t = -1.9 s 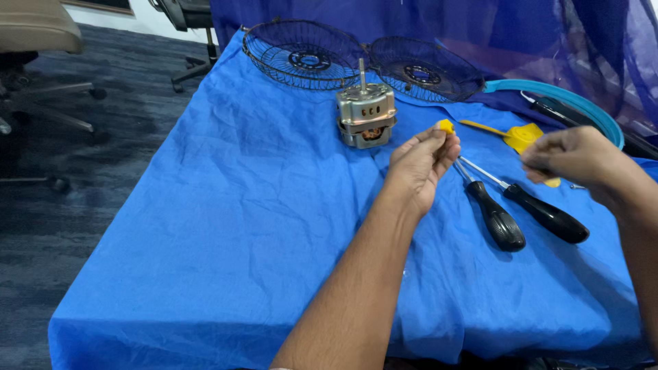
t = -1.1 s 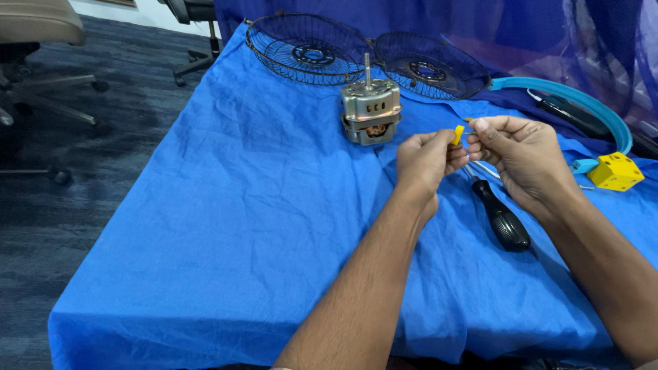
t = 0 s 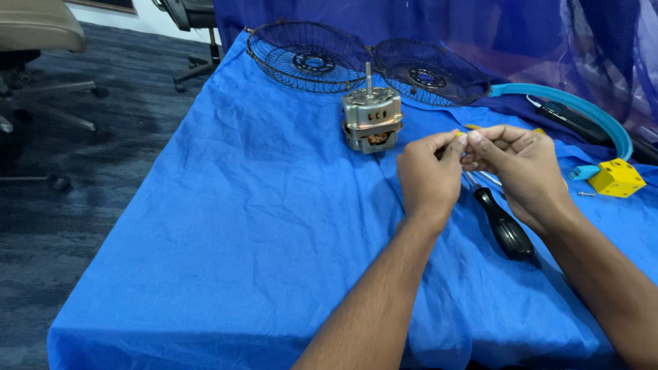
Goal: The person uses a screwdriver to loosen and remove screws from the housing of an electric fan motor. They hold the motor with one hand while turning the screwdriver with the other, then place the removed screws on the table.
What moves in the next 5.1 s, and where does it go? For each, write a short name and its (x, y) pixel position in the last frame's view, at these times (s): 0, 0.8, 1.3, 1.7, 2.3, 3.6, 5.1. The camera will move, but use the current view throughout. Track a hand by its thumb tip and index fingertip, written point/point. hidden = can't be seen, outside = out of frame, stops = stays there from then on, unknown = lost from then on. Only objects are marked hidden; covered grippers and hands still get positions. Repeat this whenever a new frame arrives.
small yellow plastic clip: (459, 135) (468, 133) (471, 133) (465, 136) (462, 147) (527, 159) hidden
yellow plastic cap with long stem: (538, 133) (538, 133) (538, 133) (538, 133) (538, 133) (538, 133) (481, 92)
left hand: (465, 137)/(455, 132) (476, 138)/(471, 135) (479, 134)/(471, 136) (457, 130)/(457, 135) (454, 130)/(453, 164) (451, 143)/(442, 167) (422, 106)/(443, 158)
right hand: (478, 138)/(472, 141) (478, 133)/(467, 140) (483, 131)/(475, 134) (470, 151)/(463, 128) (465, 157)/(461, 140) (530, 166)/(534, 161) (508, 107)/(499, 109)

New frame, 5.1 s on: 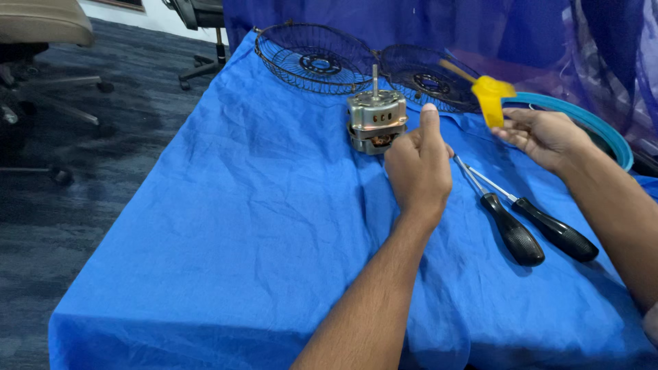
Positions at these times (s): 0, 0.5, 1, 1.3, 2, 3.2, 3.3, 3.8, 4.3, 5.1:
metal fan motor: (376, 121) (376, 121) (376, 121) (376, 121) (376, 121) (376, 121) (376, 121) (377, 115) (399, 112) (412, 124)
black-handled flathead screwdriver: (500, 215) (500, 215) (500, 215) (500, 215) (500, 215) (500, 215) (500, 215) (500, 215) (499, 209) (507, 175)
small yellow plastic clip: hidden (582, 197) (565, 185) (554, 180) (522, 165) stops
small silver screw: (600, 201) (600, 201) (600, 201) (602, 202) (604, 202) (539, 176) stops
left hand: (430, 106)/(448, 159) (393, 107)/(402, 128) (401, 116)/(410, 141) (400, 117)/(410, 141) (400, 117)/(410, 141) (420, 117)/(425, 145) (410, 107)/(416, 138) (378, 103)/(341, 132) (425, 108)/(379, 117) (428, 123)/(394, 140)
right hand: (512, 111)/(503, 114) (540, 165)/(537, 168) (567, 186)/(574, 187) (528, 168)/(533, 168) (599, 210)/(594, 214) (548, 185)/(553, 182) (550, 178)/(557, 177) (508, 191)/(526, 198) (487, 213)/(495, 207) (503, 176)/(496, 182)

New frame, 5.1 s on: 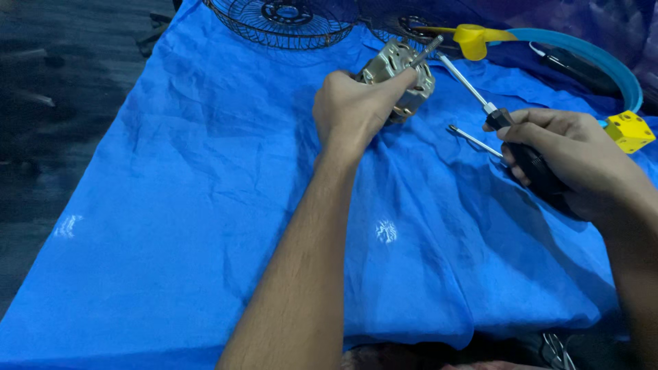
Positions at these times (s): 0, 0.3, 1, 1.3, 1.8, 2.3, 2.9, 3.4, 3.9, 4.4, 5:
metal fan motor: (396, 80) (377, 73) (387, 82) (389, 77) (390, 75) (395, 77) (396, 72) (399, 71) stops
black-handled flathead screwdriver: (511, 135) (519, 140) (556, 142) (483, 93) stops
black-handled Phillips screwdriver: (507, 162) (507, 162) (507, 162) (507, 162) (543, 135) (531, 103) (526, 81) (520, 100) (513, 77) (504, 75) (507, 78)
left hand: (415, 77)/(377, 100) (394, 73)/(321, 41) (406, 95)/(367, 43) (402, 88)/(364, 55) (403, 81)/(364, 51) (408, 77)/(377, 48) (411, 73)/(381, 44) (415, 74)/(382, 47) (413, 77)/(383, 46) (416, 83)/(389, 40) (415, 74)/(383, 40)
right hand: (504, 131)/(496, 138) (497, 145)/(494, 147) (527, 155)/(541, 142) (541, 180)/(558, 174) (534, 176)/(534, 165) (533, 133)/(496, 148) (534, 130)/(512, 121) (531, 134)/(513, 158) (504, 135)/(500, 140) (501, 136)/(511, 111) (500, 139)/(508, 120)

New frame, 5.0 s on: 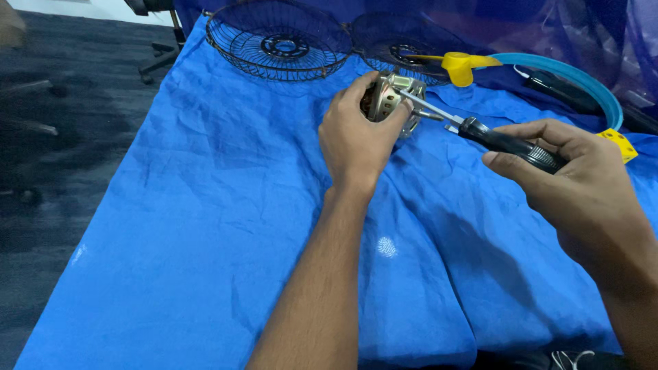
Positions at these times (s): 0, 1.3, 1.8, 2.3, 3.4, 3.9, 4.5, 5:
metal fan motor: (393, 104) (400, 107) (407, 106) (409, 107) (411, 106) (411, 106) (416, 108) (421, 106)
black-handled Phillips screwdriver: (483, 135) (488, 143) (491, 152) (494, 151) (498, 152) (504, 144) stops
left hand: (405, 103)/(374, 72) (413, 113)/(389, 74) (422, 117)/(399, 74) (412, 127)/(400, 73) (431, 111)/(404, 75) (434, 112)/(405, 77) (431, 121)/(407, 82) (429, 121)/(419, 61)
right hand: (489, 163)/(494, 144) (510, 137)/(476, 151) (517, 139)/(487, 172) (516, 150)/(503, 171) (517, 160)/(498, 158) (528, 154)/(516, 149) (538, 146)/(514, 152) (529, 154)/(516, 157)

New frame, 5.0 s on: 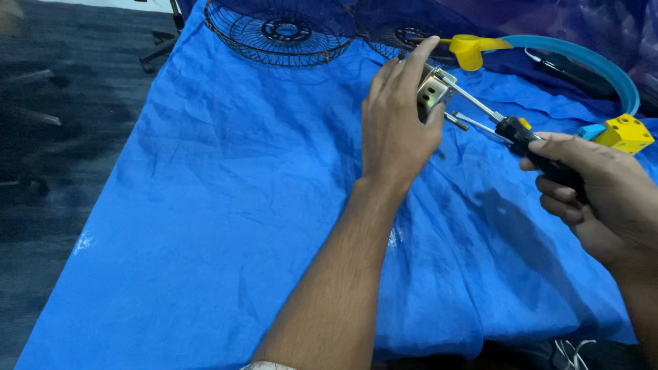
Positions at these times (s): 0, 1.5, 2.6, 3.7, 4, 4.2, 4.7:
left hand: (441, 108)/(430, 44) (431, 96)/(436, 100) (427, 100)/(427, 110) (440, 102)/(421, 111) (440, 99)/(421, 115) (440, 106)/(421, 114) (423, 100)/(426, 108)
right hand: (545, 141)/(530, 145) (572, 133)/(550, 138) (580, 132)/(560, 138) (581, 131)/(561, 138) (584, 134)/(567, 138) (583, 142)/(572, 138) (578, 135)/(557, 136)

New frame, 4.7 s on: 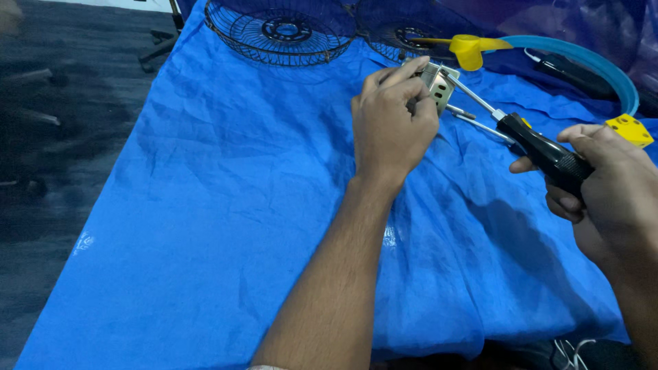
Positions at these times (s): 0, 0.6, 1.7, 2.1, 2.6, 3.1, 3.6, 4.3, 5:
metal fan motor: (436, 87) (435, 92) (427, 94) (428, 92) (426, 93) (420, 96) stops
left hand: (423, 99)/(426, 107) (415, 88)/(428, 101) (432, 117)/(412, 50) (439, 108)/(419, 64) (442, 106)/(418, 64) (438, 110)/(415, 67) (437, 104)/(412, 66) (435, 102)/(407, 66) (442, 104)/(408, 74)
right hand: (577, 134)/(556, 135) (588, 123)/(554, 135) (548, 144)/(521, 160) (553, 139)/(533, 151) (540, 151)/(533, 140) (550, 151)/(549, 138) (540, 150)/(545, 129) (569, 116)/(540, 132) (552, 157)/(551, 136)

